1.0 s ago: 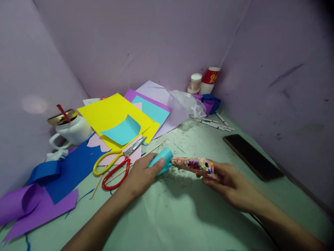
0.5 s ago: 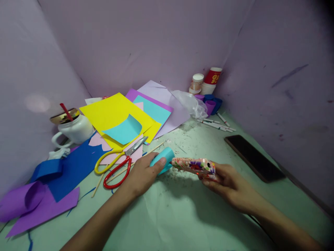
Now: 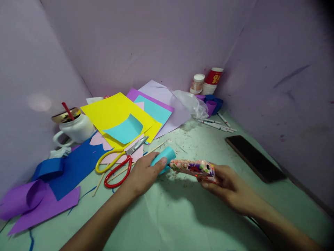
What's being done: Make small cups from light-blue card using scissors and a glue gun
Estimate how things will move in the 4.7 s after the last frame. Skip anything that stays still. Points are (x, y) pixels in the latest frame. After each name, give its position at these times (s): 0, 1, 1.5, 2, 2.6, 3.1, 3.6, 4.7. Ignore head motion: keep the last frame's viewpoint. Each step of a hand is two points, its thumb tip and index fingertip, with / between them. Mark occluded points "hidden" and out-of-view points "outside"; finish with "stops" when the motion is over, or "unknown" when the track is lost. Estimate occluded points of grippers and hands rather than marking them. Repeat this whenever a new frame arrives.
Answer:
rolled light-blue card tube: hidden (164, 159) (164, 159) (164, 159) (164, 160) (161, 158) (157, 156) (162, 162)
colorful patterned glue gun: (197, 168) (193, 170) (191, 171) (190, 172) (195, 169) (198, 151) (207, 146) (207, 140)
right hand: (199, 181)/(188, 171) (196, 185)/(181, 171) (194, 186)/(181, 173) (192, 186)/(179, 173) (196, 184)/(182, 170) (205, 172)/(202, 173) (214, 169)/(200, 156) (177, 164)/(179, 154)

